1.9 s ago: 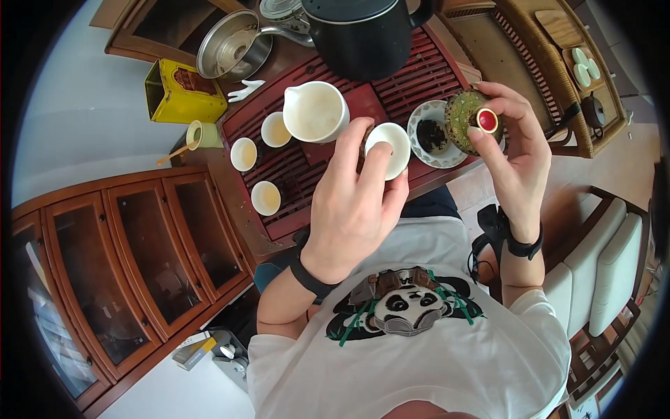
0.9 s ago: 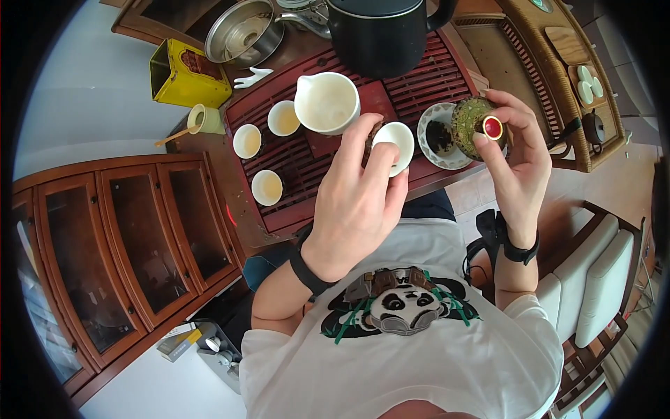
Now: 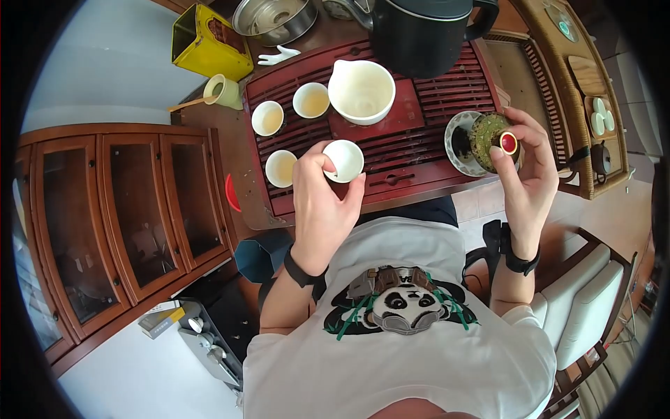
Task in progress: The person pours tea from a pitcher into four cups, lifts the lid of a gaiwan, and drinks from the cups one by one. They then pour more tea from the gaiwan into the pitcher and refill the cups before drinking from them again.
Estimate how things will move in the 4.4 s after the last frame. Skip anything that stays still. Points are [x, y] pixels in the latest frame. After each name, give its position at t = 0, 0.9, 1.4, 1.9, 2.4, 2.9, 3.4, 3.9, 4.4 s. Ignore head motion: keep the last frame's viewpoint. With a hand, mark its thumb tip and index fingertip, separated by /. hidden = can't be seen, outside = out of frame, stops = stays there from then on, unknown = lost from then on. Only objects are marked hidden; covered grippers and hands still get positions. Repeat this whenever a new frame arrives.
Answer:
small white teacup: [342, 161] [335, 149] stops
small white teacup: [281, 169] [281, 169] [281, 169] [281, 169] [283, 168] [341, 179] [441, 133] [457, 135] [279, 166]
green gaiwan lid with red knob: [495, 142] [496, 144] [496, 143] [495, 143] [503, 140] [521, 137] [532, 141] [530, 142] [512, 141]
left hand: [359, 174]/[332, 165] [365, 166]/[344, 166] [384, 186]/[393, 165] [326, 176]/[330, 175] [305, 185]/[266, 157] [365, 198]/[328, 150] [440, 156]/[446, 105] [439, 156]/[465, 111] [298, 176]/[271, 145]

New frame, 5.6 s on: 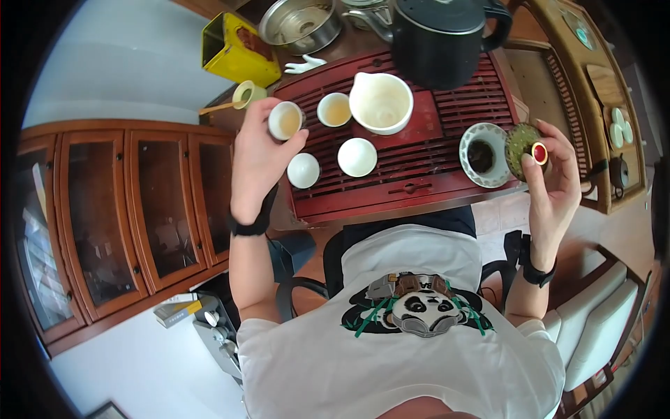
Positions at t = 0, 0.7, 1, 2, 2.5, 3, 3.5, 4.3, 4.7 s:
small white teacup: [285, 120] [447, 152] [480, 149] [358, 123] [287, 128] stops
small white teacup: [335, 110] [335, 110] [335, 110] [335, 110] [335, 110] [335, 110] [332, 109] [454, 147] [454, 145]
green gaiwan lid with red knob: [527, 152] [537, 154] [543, 155] [545, 157] [534, 158] [534, 156] [536, 157] [542, 154] [546, 155]
left hand: [303, 132]/[282, 104] [447, 174]/[448, 126] [466, 161]/[493, 123] [374, 153]/[355, 86] [298, 137]/[290, 112] [304, 138]/[291, 104] [338, 131]/[336, 92] [454, 177]/[453, 112] [473, 165]/[505, 131]
right hand: [526, 157]/[537, 141] [534, 160]/[548, 144] [538, 161]/[553, 145] [545, 161]/[559, 146] [534, 163]/[546, 148] [535, 161]/[547, 146] [536, 162]/[549, 146] [539, 160]/[553, 146] [543, 162]/[557, 146]

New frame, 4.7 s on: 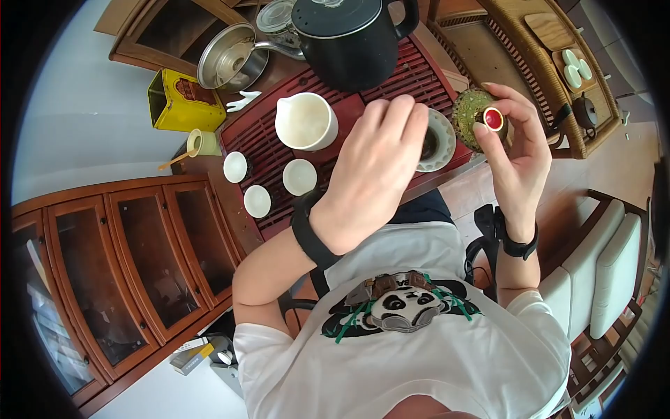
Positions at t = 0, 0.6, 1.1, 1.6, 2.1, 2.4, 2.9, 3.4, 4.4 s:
small white teacup: [299, 177] [299, 177] [299, 177] [299, 177] [299, 177] [299, 177] [299, 177] [282, 187] [282, 187]
small white teacup: [371, 141] [364, 139] [255, 149] [268, 147] stops
green gaiwan lid with red knob: [479, 119] [480, 120] [464, 125] [459, 125] [455, 126] [452, 129] [455, 129] [423, 137] [428, 137]
left hand: [404, 154]/[424, 110] [365, 162]/[368, 107] [263, 163]/[253, 130] [276, 165]/[265, 133] [270, 209]/[229, 182] [264, 212]/[231, 187] [315, 191]/[276, 161] [313, 208]/[281, 176] [461, 203]/[436, 138]
right hand: [478, 127]/[489, 106] [479, 126]/[491, 107] [465, 130]/[473, 109] [461, 130]/[467, 109] [457, 131]/[464, 110] [455, 132]/[460, 112] [458, 135]/[464, 115] [423, 144]/[430, 126] [413, 165]/[438, 109]

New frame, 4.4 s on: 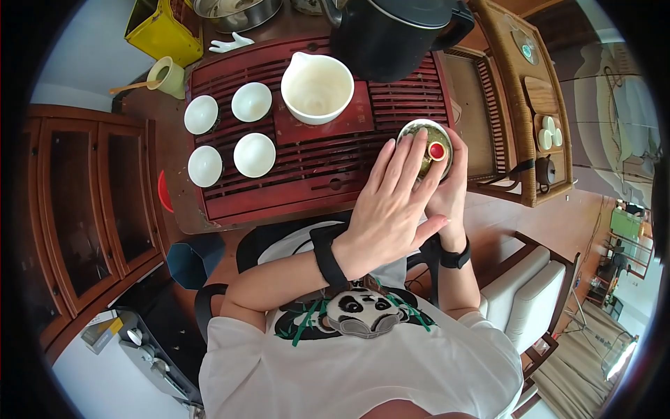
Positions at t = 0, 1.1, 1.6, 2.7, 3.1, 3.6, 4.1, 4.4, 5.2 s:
green gaiwan lid with red knob: [429, 151] [426, 150] [420, 147] [357, 66] [343, 61] [328, 53] [320, 51] [320, 51] [330, 48]
patterned gaiwan bowl: [425, 150] [417, 146] [414, 144] [345, 73] [330, 70] [316, 62] [309, 63] [309, 62] [320, 60]
right hand: [401, 172]/[444, 129] [392, 173]/[443, 124] [389, 169]/[442, 119] [357, 105]/[366, 26] [356, 92]/[350, 20] [352, 75]/[331, 9] [347, 72]/[322, 11] [346, 73]/[321, 11] [342, 73]/[311, 12]

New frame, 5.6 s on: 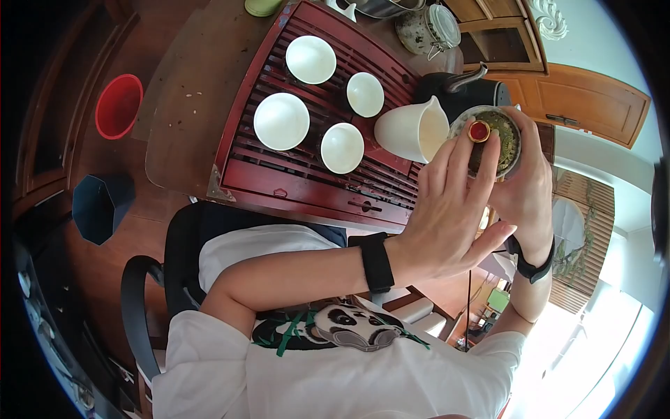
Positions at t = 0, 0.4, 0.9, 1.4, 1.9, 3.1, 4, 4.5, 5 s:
green gaiwan lid with red knob: [489, 138] [488, 138] [486, 139] [486, 138] [486, 139] [486, 139] [449, 186] [447, 186] [473, 198]
patterned gaiwan bowl: [485, 142] [484, 142] [483, 142] [483, 141] [482, 142] [487, 142] [450, 188] [449, 187] [476, 201]
right hand: [471, 160]/[503, 107] [479, 152]/[503, 110] [476, 153]/[501, 110] [467, 162]/[501, 107] [466, 163]/[501, 107] [478, 159]/[508, 111] [429, 192]/[460, 180] [428, 193]/[458, 181] [408, 217]/[462, 186]

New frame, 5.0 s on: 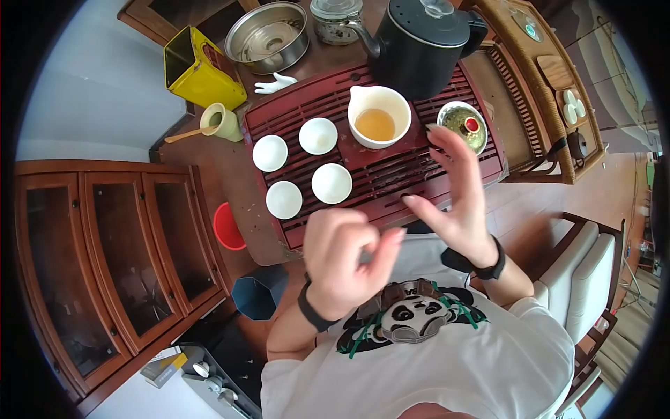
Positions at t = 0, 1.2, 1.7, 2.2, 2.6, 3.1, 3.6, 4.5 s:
white tea pitcher: [379, 116] [387, 143] [323, 126] [295, 128] [289, 127] [285, 123] [278, 117] [279, 123]
left hand: [388, 227]/[370, 245] [260, 251]/[263, 279] [270, 254]/[274, 268] [275, 249]/[274, 253] [279, 249]/[278, 255] [282, 251]/[282, 255] stops
right hand: [410, 198]/[443, 129] [370, 181]/[378, 96] [319, 180]/[303, 99] [299, 177]/[270, 114] [286, 176]/[266, 112] [286, 174]/[262, 108] [277, 170]/[256, 100] [282, 175]/[257, 107]

